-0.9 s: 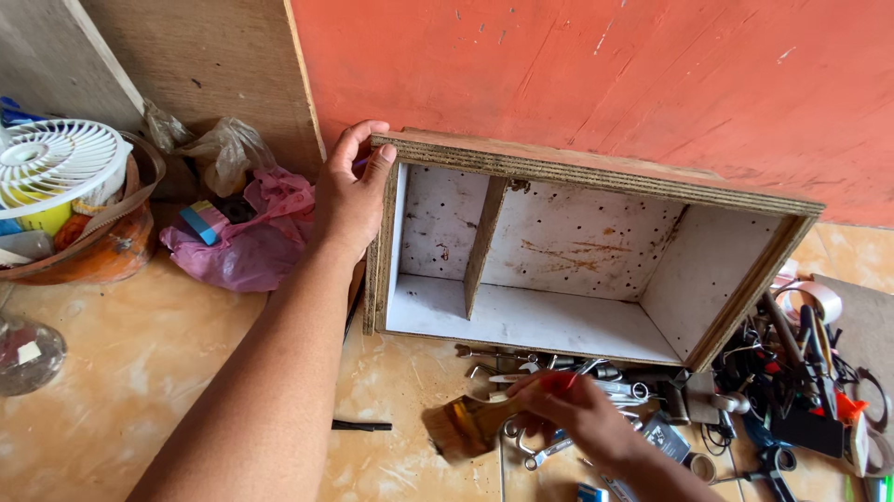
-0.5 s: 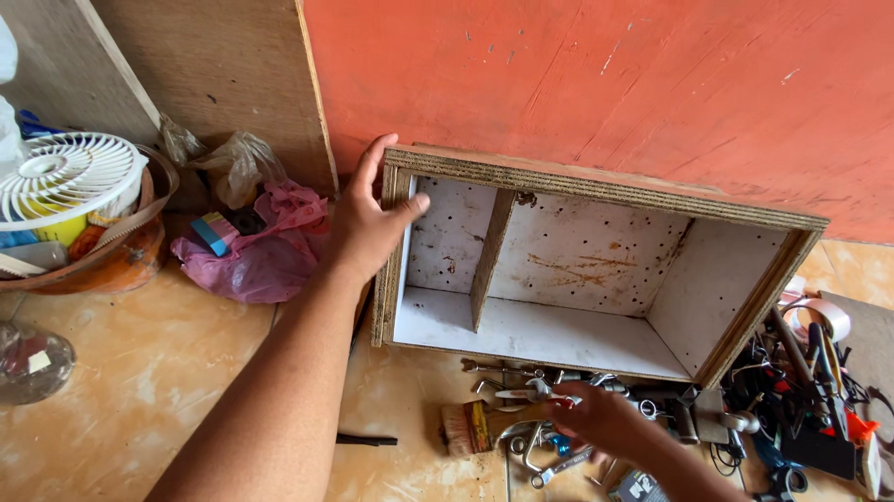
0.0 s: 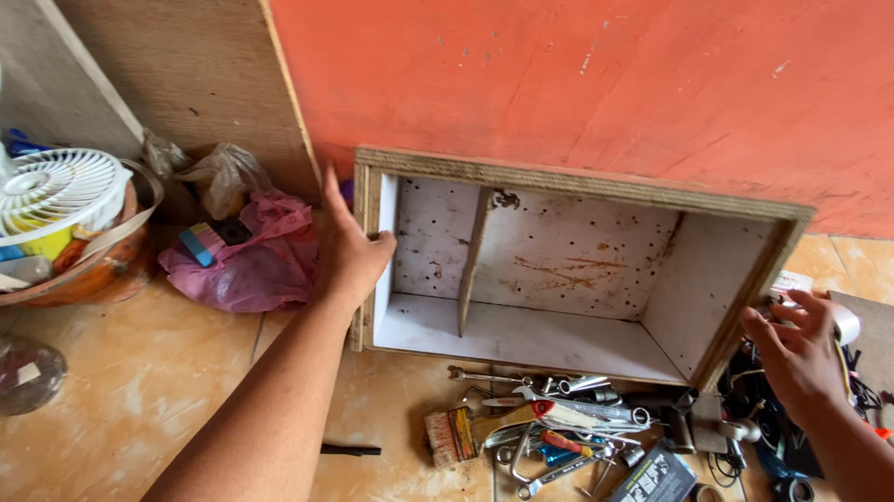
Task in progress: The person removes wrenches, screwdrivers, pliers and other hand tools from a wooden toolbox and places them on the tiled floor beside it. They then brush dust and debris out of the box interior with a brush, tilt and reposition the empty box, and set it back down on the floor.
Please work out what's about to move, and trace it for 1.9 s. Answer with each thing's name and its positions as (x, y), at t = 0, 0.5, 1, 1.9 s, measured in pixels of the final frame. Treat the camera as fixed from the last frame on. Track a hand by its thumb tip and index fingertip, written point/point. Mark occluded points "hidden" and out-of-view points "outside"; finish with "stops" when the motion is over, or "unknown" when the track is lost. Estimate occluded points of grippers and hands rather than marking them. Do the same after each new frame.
wooden toolbox with white interior: (559, 272) (548, 250) (528, 273) (524, 296)
left hand: (382, 238)/(325, 168) (386, 257)/(364, 222) (378, 276)/(362, 247) (377, 291)/(358, 255)
right hand: (746, 311)/(793, 293) (707, 304)/(728, 275) (702, 314)/(719, 287) (696, 317)/(705, 298)

